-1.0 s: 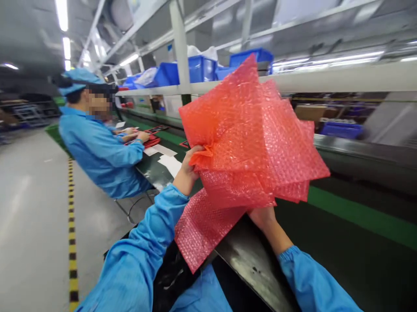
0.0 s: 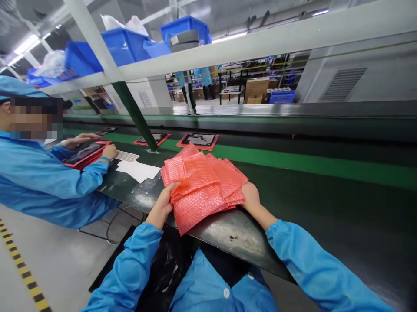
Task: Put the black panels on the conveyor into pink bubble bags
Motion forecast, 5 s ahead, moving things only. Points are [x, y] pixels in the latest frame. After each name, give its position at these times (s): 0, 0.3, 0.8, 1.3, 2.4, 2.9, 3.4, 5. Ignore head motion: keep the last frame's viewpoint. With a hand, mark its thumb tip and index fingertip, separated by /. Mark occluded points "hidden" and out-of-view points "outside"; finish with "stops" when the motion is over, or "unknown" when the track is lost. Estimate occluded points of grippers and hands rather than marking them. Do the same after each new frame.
stack of pink bubble bags: [203, 186] [201, 190] [200, 187] [203, 185] [195, 189] [180, 187] [195, 184] [196, 181]
left hand: [181, 183]/[180, 182] [175, 179]/[166, 176] [175, 188]/[173, 187] [184, 189]/[181, 182] [152, 184]/[157, 185] [175, 189]/[197, 189] [171, 186]/[161, 183] [118, 191]/[120, 190]
right hand: [234, 189]/[235, 190] [247, 170]/[246, 170] [211, 164]/[219, 167] [205, 127]/[203, 120] unknown

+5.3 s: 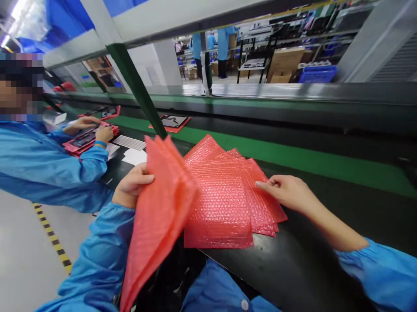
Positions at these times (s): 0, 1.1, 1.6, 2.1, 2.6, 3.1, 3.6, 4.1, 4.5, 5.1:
stack of pink bubble bags: [218, 198] [216, 202] [204, 194] [204, 208] [218, 195] [220, 194] [224, 168] [256, 216] [225, 215] [316, 240]
left hand: [153, 171]/[155, 170] [203, 174]/[201, 165] [174, 175]/[171, 166] [180, 181]/[177, 173] [215, 168]/[211, 162] [213, 171]/[212, 160] [205, 144]/[206, 144] [233, 211]/[229, 201] [217, 191]/[215, 182] [277, 283]/[252, 245]
right hand: [254, 185]/[271, 194] [232, 211]/[239, 212] [248, 202]/[256, 193] [253, 195]/[252, 198] [258, 168]/[259, 171] [243, 202]/[246, 211] [250, 154]/[245, 153] [280, 231]/[277, 224] [235, 247]/[227, 251] [341, 274]/[321, 243]

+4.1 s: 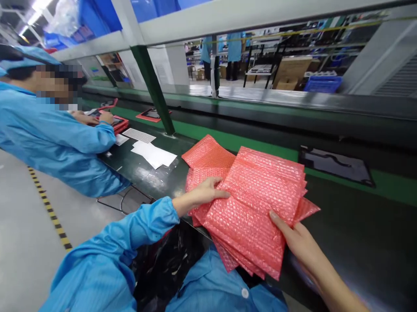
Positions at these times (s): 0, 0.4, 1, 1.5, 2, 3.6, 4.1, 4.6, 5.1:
stack of pink bubble bags: [251, 204] [225, 202] [296, 217] [214, 163] [206, 132] hidden [217, 186] [195, 178] [210, 172]
black panel: [336, 165] [336, 165] [336, 165] [336, 165] [336, 165] [336, 165] [336, 165] [336, 165] [257, 138]
left hand: [231, 197]/[228, 190] [217, 181]/[217, 173] [262, 236]/[245, 215] [198, 168]/[195, 167] [179, 125]/[182, 126] [216, 172]/[231, 169] [196, 181]/[196, 173] unknown
right hand: [271, 215]/[269, 213] [231, 226]/[224, 232] [317, 249]/[305, 230] [218, 145]/[217, 144] [223, 117]/[216, 124] unknown

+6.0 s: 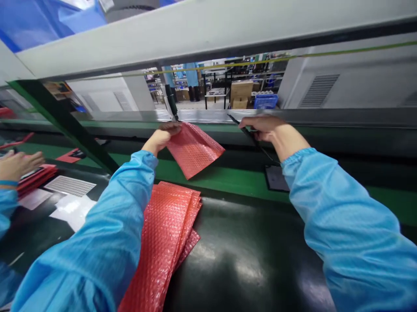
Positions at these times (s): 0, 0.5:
black panel: [249, 134] [229, 149]
pink bubble bag: [194, 149] [188, 175]
left hand: [183, 130]/[182, 129] [188, 168]/[193, 158]
right hand: [239, 127]/[245, 122] [206, 151]/[214, 146]

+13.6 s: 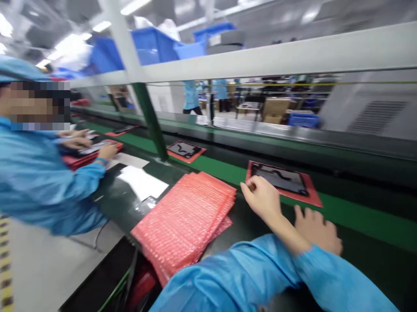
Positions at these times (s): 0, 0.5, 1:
right hand: [238, 186]/[243, 191] [200, 257]/[216, 271] [207, 263]/[229, 274]

